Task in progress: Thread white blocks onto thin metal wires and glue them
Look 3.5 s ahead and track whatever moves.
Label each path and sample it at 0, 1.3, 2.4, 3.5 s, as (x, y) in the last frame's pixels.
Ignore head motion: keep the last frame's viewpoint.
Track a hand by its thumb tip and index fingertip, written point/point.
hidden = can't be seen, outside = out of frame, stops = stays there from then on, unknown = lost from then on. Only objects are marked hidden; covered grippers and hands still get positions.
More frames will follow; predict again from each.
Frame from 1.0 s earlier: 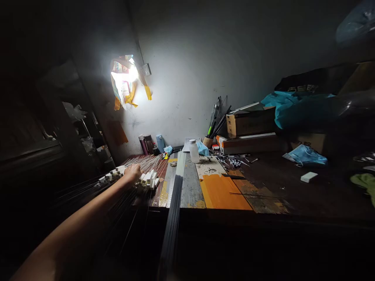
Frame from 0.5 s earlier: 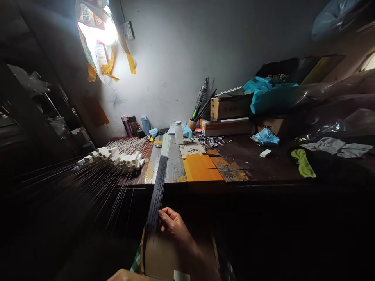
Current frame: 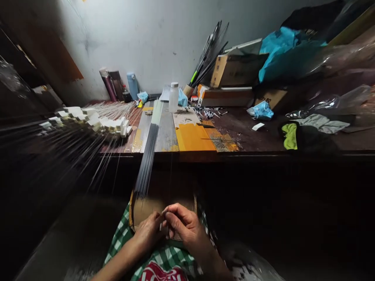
small white block: (163, 214) (155, 224) (162, 229) (164, 229)
thin metal wire: (171, 172) (253, 148) (259, 186) (209, 140)
left hand: (164, 228)/(167, 220) (155, 224)/(154, 216) (159, 235)/(161, 221) (163, 235)/(166, 225)
right hand: (167, 213)/(162, 217) (180, 218)/(176, 213) (170, 223)/(167, 224) (170, 218)/(172, 225)

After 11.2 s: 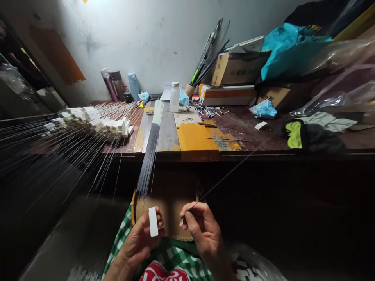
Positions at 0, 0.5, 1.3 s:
small white block: (154, 222) (166, 222) (167, 223)
thin metal wire: (258, 148) (288, 173) (273, 162)
left hand: (151, 212)/(157, 209) (167, 226)/(166, 217) (167, 228)/(168, 218)
right hand: (187, 212)/(185, 213) (196, 217)/(192, 216) (188, 213)/(185, 212)

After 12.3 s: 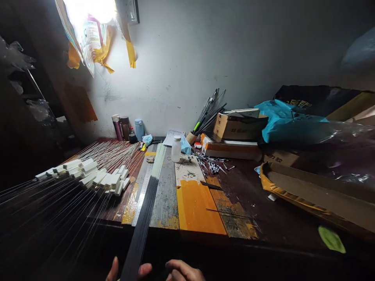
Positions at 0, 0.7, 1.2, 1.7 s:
bundle of thin metal wires: hidden (148, 196) (140, 201) (138, 194)

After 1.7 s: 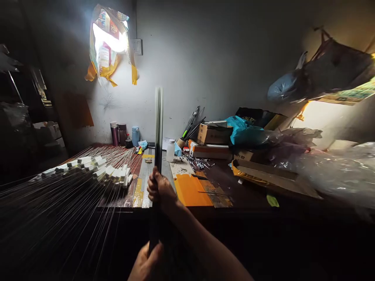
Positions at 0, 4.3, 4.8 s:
bundle of thin metal wires: (157, 172) hidden (370, 211)

